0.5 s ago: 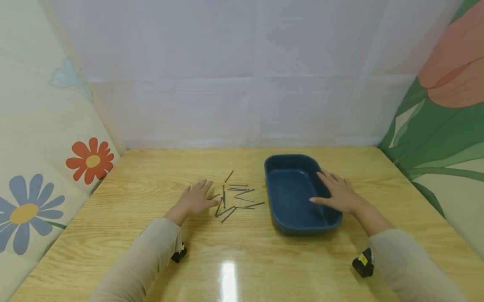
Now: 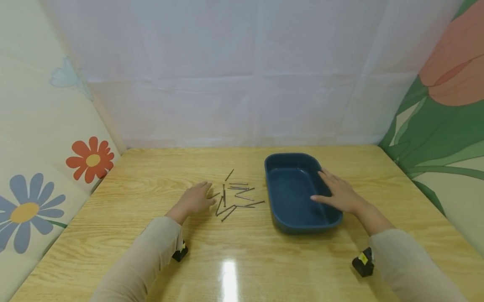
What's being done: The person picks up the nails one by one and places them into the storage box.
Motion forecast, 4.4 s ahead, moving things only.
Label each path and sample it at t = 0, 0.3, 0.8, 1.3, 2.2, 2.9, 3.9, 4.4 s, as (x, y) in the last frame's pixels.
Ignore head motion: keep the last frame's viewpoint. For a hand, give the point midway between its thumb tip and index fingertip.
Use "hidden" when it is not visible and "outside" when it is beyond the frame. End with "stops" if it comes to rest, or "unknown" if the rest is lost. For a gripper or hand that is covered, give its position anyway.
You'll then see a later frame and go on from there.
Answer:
thin metal nail: (213, 195) (213, 195) (213, 195) (214, 195) (215, 197) (215, 194) (231, 195) (240, 194)
left hand: (216, 192) (217, 196) (216, 199) (216, 199) (214, 201) (216, 197) (233, 198) (242, 196)

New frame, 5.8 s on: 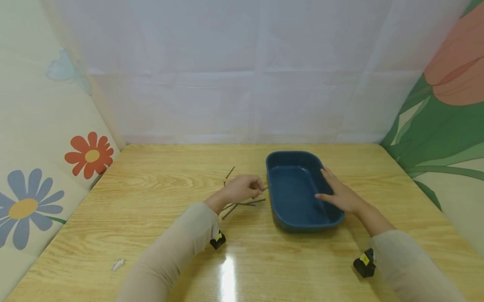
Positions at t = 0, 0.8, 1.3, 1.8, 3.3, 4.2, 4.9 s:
thin metal nail: (262, 190) (273, 187) (281, 187) (289, 189) (306, 209) (303, 219) (300, 222)
left hand: (266, 193) (277, 190) (285, 191) (293, 195) (308, 211) (306, 219) (305, 220)

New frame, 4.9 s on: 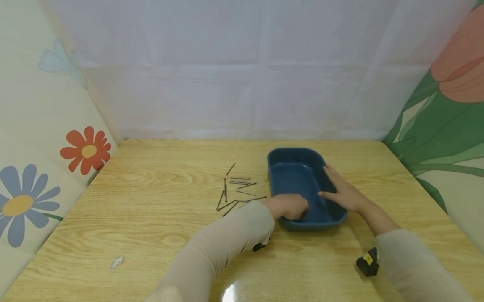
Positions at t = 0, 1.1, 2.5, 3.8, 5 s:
left hand: (307, 218) (309, 208) (291, 196) (268, 198) (256, 201)

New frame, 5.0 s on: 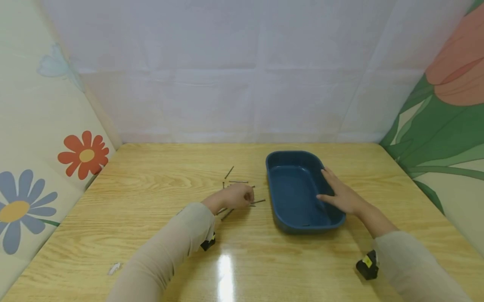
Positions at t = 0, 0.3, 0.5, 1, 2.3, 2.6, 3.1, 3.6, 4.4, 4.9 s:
thin metal nail: (249, 206) (249, 206) (249, 206) (249, 206) (249, 205) (249, 203) (250, 201) (256, 199) (265, 197) (270, 195)
left hand: (255, 204) (254, 205) (254, 206) (252, 205) (252, 206) (255, 205) (256, 204) (260, 202) (269, 202) (274, 199)

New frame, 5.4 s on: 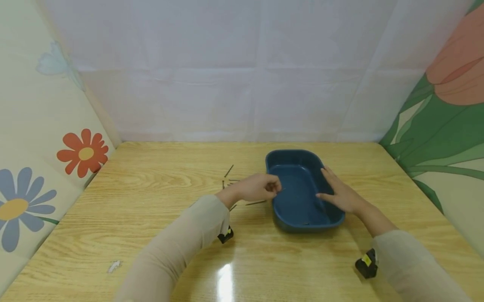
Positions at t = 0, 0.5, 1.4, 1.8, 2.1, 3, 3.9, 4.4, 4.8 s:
thin metal nail: (278, 191) (285, 190) (294, 192) (297, 195) (299, 198) (302, 207) (297, 214) stops
left hand: (282, 195) (290, 194) (299, 196) (302, 200) (303, 202) (306, 209) (304, 214) (305, 214) (308, 216)

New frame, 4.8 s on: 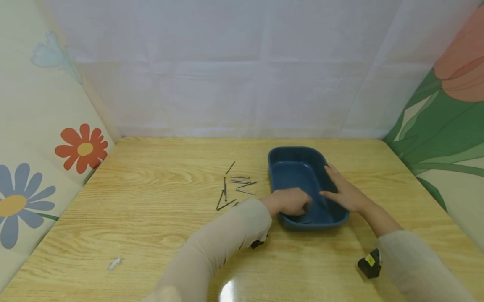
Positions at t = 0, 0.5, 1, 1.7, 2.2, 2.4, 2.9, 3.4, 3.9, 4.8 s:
left hand: (311, 214) (317, 209) (311, 204) (300, 200) (290, 192) (286, 192) (275, 195) (269, 198) (265, 200) (264, 200)

